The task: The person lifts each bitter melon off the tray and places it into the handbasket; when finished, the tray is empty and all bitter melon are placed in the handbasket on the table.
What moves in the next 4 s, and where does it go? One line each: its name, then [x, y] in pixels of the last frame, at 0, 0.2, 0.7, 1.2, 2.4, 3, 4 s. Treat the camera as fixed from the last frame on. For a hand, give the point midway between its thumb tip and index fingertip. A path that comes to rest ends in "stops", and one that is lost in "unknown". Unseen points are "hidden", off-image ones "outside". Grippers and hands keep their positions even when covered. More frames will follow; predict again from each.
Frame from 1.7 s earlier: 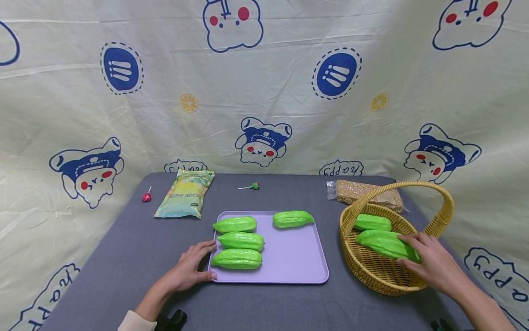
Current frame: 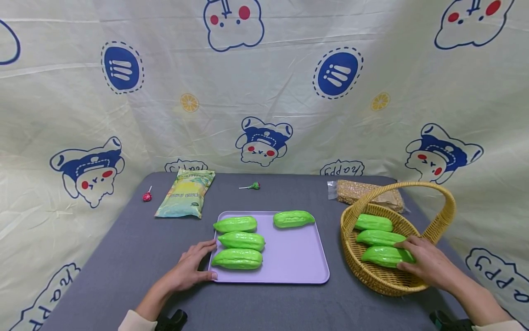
right hand: [401, 256] [400, 256] [400, 256] [400, 256] [368, 248] [335, 240] [309, 219]

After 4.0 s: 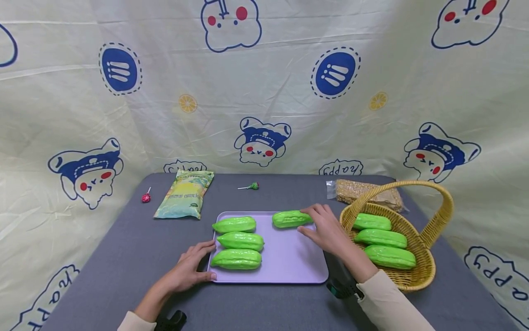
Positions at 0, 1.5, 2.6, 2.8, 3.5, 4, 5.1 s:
green bitter melon: [293, 219] [288, 220] [290, 225] [290, 226] [291, 229] [291, 230] [311, 226]
right hand: [308, 219] [302, 204] [303, 215] [303, 218] [304, 225] [304, 226] [325, 225]

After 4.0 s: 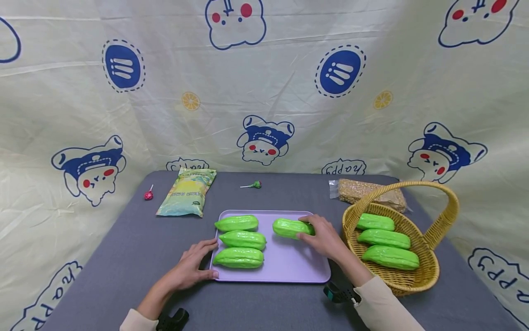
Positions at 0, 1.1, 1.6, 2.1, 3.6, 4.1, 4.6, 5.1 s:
green bitter melon: [293, 229] [314, 227] [341, 232] [369, 239] [391, 269] [386, 269] stops
right hand: [307, 226] [329, 225] [355, 231] [383, 239] [401, 267] [400, 268] [394, 267] [385, 265]

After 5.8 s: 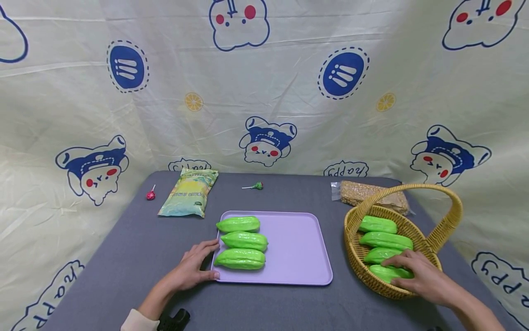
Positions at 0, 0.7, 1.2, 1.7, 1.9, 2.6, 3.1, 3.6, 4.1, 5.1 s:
right hand: [390, 272] [392, 263] [377, 254] [342, 251] [328, 253] [288, 257] [269, 259] [263, 244] [260, 244] [256, 264]

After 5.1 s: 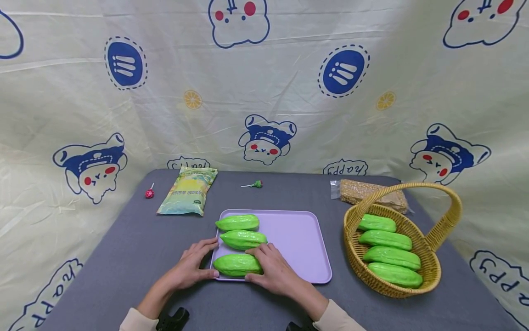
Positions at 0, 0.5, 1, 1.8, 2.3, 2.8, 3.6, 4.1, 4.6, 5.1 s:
green bitter melon: [238, 265] [239, 267] [243, 268] [278, 257] [318, 253] [357, 255] [402, 255] [396, 249] [383, 239] [377, 235]
right hand: [255, 262] [256, 261] [261, 264] [297, 258] [335, 255] [374, 258] [418, 257] [412, 251] [394, 242] [387, 236]

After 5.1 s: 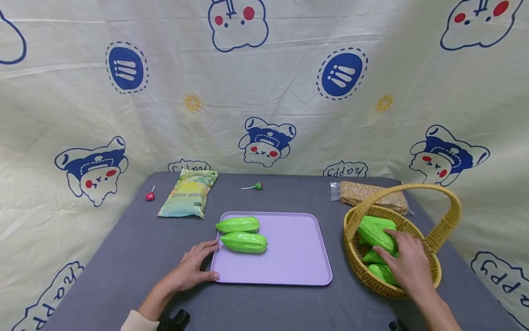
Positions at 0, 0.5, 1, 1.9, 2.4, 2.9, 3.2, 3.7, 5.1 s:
green bitter melon: [377, 236] [374, 238] [368, 240] [362, 245] stops
right hand: [387, 238] [382, 238] [377, 242] [371, 247] [367, 243] [334, 243] [313, 245] [286, 244] [260, 235]

